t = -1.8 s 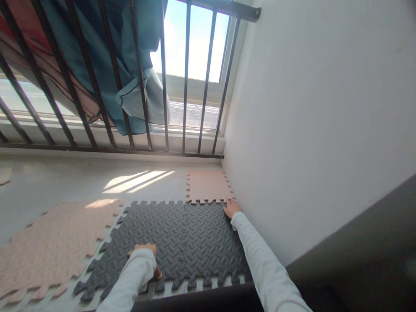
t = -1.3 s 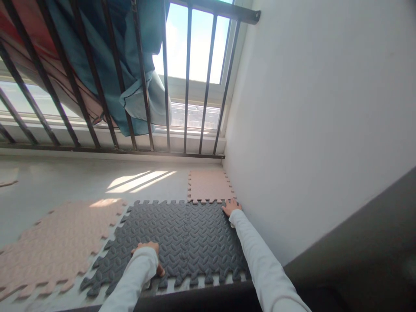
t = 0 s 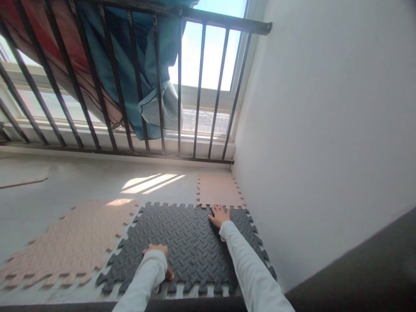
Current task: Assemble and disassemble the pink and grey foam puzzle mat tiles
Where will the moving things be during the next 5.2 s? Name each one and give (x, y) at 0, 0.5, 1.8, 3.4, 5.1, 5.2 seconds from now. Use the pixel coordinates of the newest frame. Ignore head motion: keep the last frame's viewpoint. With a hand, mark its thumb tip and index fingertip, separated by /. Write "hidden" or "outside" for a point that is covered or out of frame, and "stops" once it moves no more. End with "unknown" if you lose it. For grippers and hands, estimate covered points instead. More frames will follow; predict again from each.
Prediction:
pink foam puzzle tile: (79, 237) (79, 237) (79, 237) (79, 237) (133, 189) (152, 184)
left hand: (171, 282)/(165, 255) (169, 284)/(165, 255) (169, 284)/(164, 255) (170, 282)/(165, 254) (153, 186)/(139, 186) (168, 188)/(159, 185)
right hand: (209, 214)/(211, 206) (203, 212)/(205, 205) (200, 210)/(203, 203) unknown

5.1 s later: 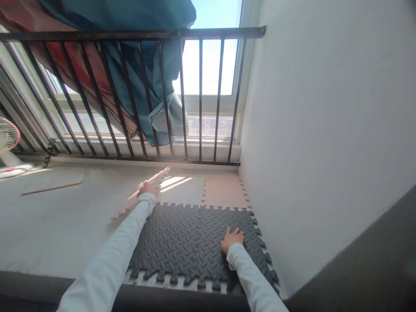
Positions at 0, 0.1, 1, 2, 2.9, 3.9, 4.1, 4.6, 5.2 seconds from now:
pink foam puzzle tile: (144, 190) (161, 186) (182, 190) stops
left hand: (160, 187)/(149, 187) (173, 189)/(166, 187) (186, 232)/(182, 212) (169, 262)/(164, 233) (169, 261)/(163, 233) (170, 263)/(163, 233) stops
right hand: (222, 242)/(229, 228) (222, 242)/(229, 228) (222, 243)/(229, 229) (198, 205)/(201, 201) (200, 206)/(201, 205) (187, 210)/(190, 204) (184, 211)/(186, 205) (179, 210)/(182, 208) (170, 208)/(172, 205)

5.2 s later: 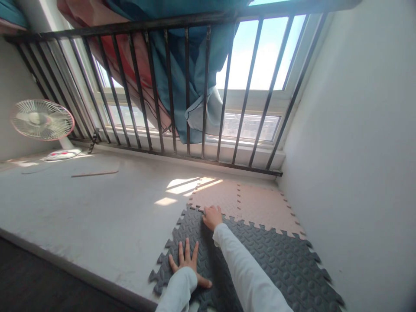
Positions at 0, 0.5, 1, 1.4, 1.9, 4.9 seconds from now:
left hand: (207, 287)/(196, 242) (207, 288)/(196, 242) (207, 287)/(196, 242) (207, 289)/(195, 242) (207, 287)/(196, 243) (193, 282)/(193, 251)
right hand: (203, 215)/(203, 210) (201, 207)/(199, 208) (202, 214)/(200, 210) (192, 215)/(190, 206) (198, 214)/(198, 205) (238, 194)/(238, 188)

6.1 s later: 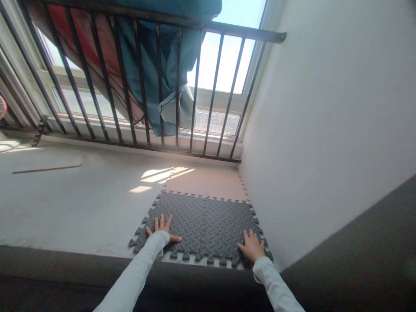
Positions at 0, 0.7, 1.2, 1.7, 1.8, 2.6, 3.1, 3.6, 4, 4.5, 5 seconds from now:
left hand: (179, 240)/(170, 217) (183, 246)/(179, 235) (184, 245)/(180, 234) (182, 246)/(179, 234) (182, 246)/(179, 234) (180, 246)/(178, 235) (179, 244)/(178, 235) (180, 244)/(178, 235) (180, 244)/(178, 236) (185, 252)/(184, 242) (187, 254)/(187, 248)
right hand: (240, 244)/(245, 232) (232, 254)/(233, 228) stops

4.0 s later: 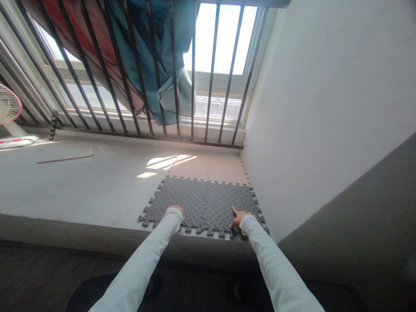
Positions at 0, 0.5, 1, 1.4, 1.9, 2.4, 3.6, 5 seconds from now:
left hand: (183, 220)/(181, 214) (188, 227)/(187, 219) (189, 228)/(189, 224) (188, 230)/(190, 225) (187, 232)/(190, 227) (191, 231)/(191, 224) (183, 215)/(186, 211) (191, 231)/(189, 224)

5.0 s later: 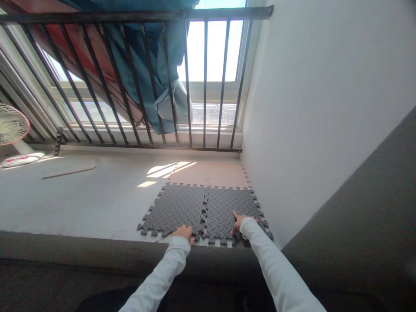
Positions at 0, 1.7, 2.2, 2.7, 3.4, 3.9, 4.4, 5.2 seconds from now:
pink foam puzzle tile: (188, 173) (185, 165) (169, 184) (141, 218) (146, 221) (140, 226) stops
grey foam puzzle tile: (177, 209) (124, 190) (98, 203) (53, 226) (71, 208) (81, 199) (150, 216) (150, 217)
left hand: (193, 239)/(190, 232) (87, 191)/(83, 190) unknown

